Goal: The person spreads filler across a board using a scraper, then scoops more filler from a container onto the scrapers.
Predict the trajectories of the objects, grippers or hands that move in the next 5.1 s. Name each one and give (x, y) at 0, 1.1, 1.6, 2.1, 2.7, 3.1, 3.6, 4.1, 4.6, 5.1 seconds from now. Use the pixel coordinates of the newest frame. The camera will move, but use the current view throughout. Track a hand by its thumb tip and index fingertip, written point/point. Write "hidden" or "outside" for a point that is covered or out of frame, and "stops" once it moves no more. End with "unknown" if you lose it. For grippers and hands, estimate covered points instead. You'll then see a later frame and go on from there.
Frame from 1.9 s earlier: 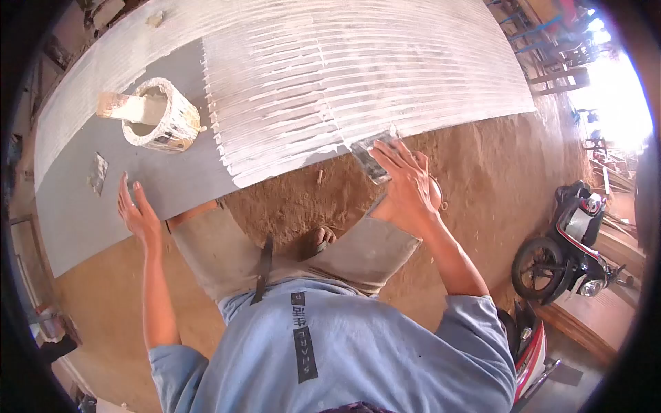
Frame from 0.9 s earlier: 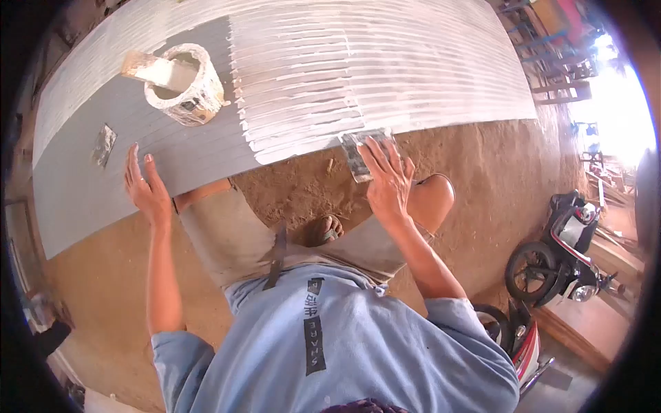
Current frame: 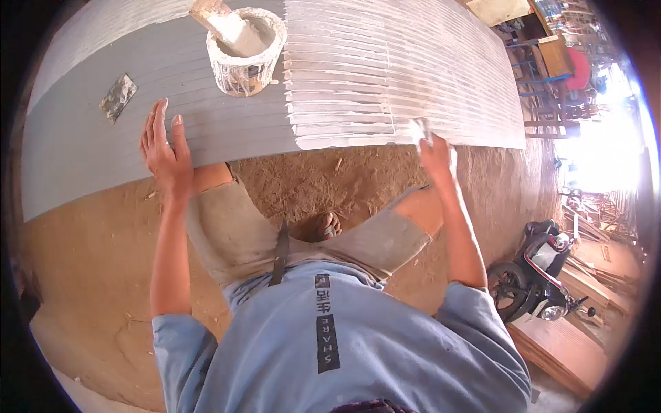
metal scraper blade: (421, 133) (283, 115) (295, 176) (264, 141) (232, 142) (231, 125) (228, 122) (228, 181) (264, 115) (265, 178)
left hand: (177, 120)/(165, 100) (147, 128)/(137, 112) (144, 130)/(136, 113) (129, 130)/(121, 113) (78, 149)/(67, 143) (76, 148)/(66, 140) (78, 146)/(69, 138) stops
right hand: (420, 139)/(424, 131) (313, 126)/(292, 104) (317, 191)/(291, 166) (286, 153)/(263, 131) (249, 164)/(226, 138) (256, 136)/(235, 115) (247, 134)/(230, 114) (248, 194)/(223, 172) (290, 124)/(267, 104) (293, 191)/(265, 169)

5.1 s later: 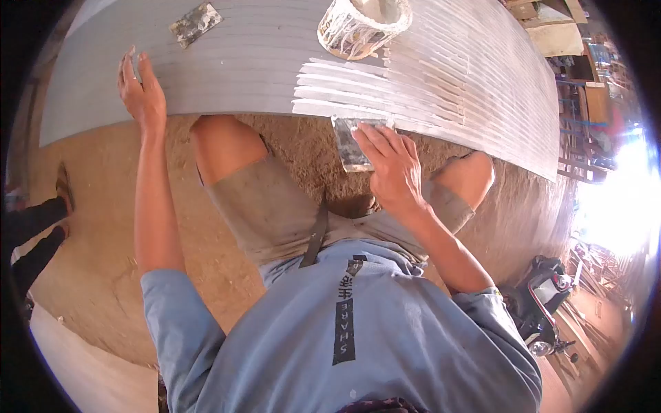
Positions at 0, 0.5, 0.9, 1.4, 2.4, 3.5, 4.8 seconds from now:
metal scraper blade: (358, 142) (338, 116) (289, 102) (299, 107) (301, 134) (285, 116) (331, 122)
right hand: (382, 161)/(362, 133) (369, 137)/(343, 100) (309, 126)/(295, 94) (323, 121)/(301, 98) (330, 151)/(307, 120) (297, 137)/(274, 105) (362, 142)/(337, 115)

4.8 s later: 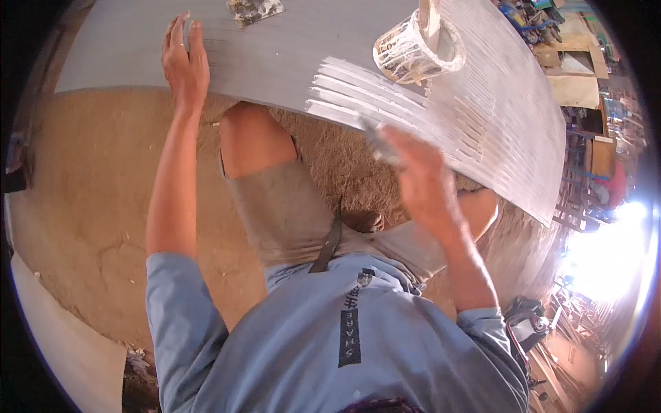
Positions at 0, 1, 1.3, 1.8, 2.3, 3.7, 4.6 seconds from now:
metal scraper blade: (381, 139) (450, 101) (433, 115) (460, 32) (423, 77) (380, 111) (492, 71)
white filler bucket with wooden stirrer: (417, 49) (417, 49) (424, 45) (369, 1) outside stops
left hand: (195, 28)/(185, 17) (427, 87)/(386, 15) (447, 88)/(404, 10) (396, 32)/outside (379, 23)/outside (361, 154)/(366, 142) (285, 21)/(280, 13)
right hand: (404, 164)/(388, 135) (465, 118)/(455, 97) (450, 131)/(438, 111) (469, 45)/(460, 31) (443, 97)/(426, 80) (392, 145)/(381, 133) (502, 86)/(496, 70)

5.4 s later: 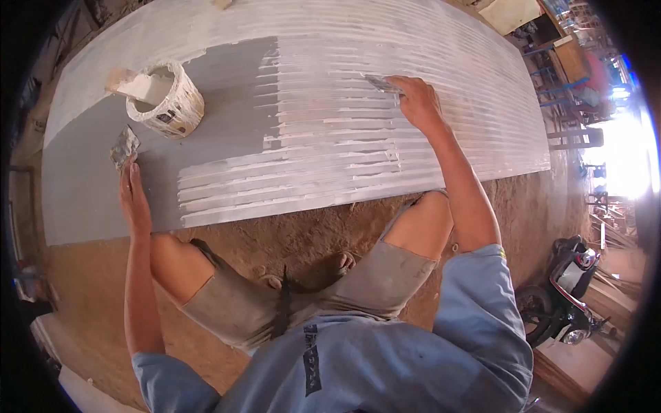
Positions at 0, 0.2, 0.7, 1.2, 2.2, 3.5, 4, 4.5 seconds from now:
metal scraper blade: (383, 85) (385, 98) (387, 142) (391, 185) (327, 72) (350, 84) (347, 132) (361, 186)
right hand: (406, 95)/(388, 80) (410, 109)/(389, 90) (409, 155)/(392, 133) (411, 202)/(396, 178) (354, 85)/(330, 69) (373, 90)/(355, 79) (374, 141)/(355, 124) (387, 202)/(365, 178)

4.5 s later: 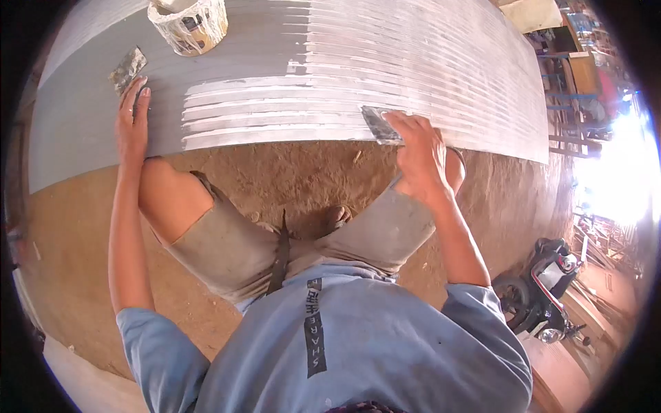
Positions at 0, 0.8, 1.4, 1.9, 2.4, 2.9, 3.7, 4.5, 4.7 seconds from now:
metal scraper blade: (384, 124) (414, 133) (429, 144) (444, 128) (448, 87) (447, 128) (415, 127) outside outside
right hand: (408, 144)/(390, 117) (435, 151)/(419, 127) (450, 159)/(438, 135) (461, 144)/(453, 120) (466, 101)/(455, 81) (468, 139)/(455, 120) (434, 141)/(421, 120) (309, 8)/outside outside

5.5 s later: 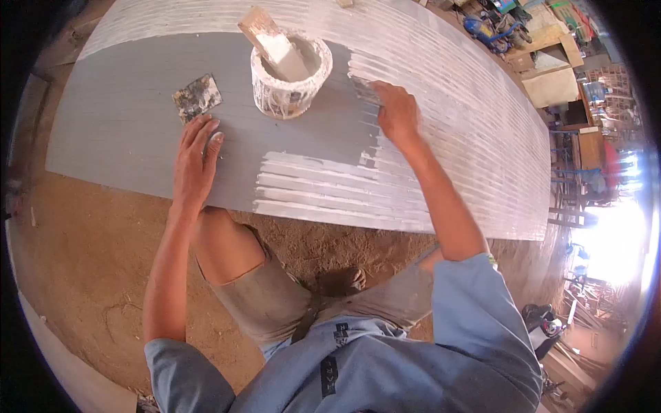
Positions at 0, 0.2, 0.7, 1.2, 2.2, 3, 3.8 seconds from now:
metal scraper blade: (367, 91) (361, 117) (362, 179) (379, 82) (355, 162) (384, 64) (403, 176)
right hand: (386, 104)/(372, 86) (377, 135)/(364, 110) (391, 192)/(374, 171) (391, 92)/(374, 77) (375, 179)/(359, 155) (399, 72)/(385, 57) (425, 186)/(406, 168)

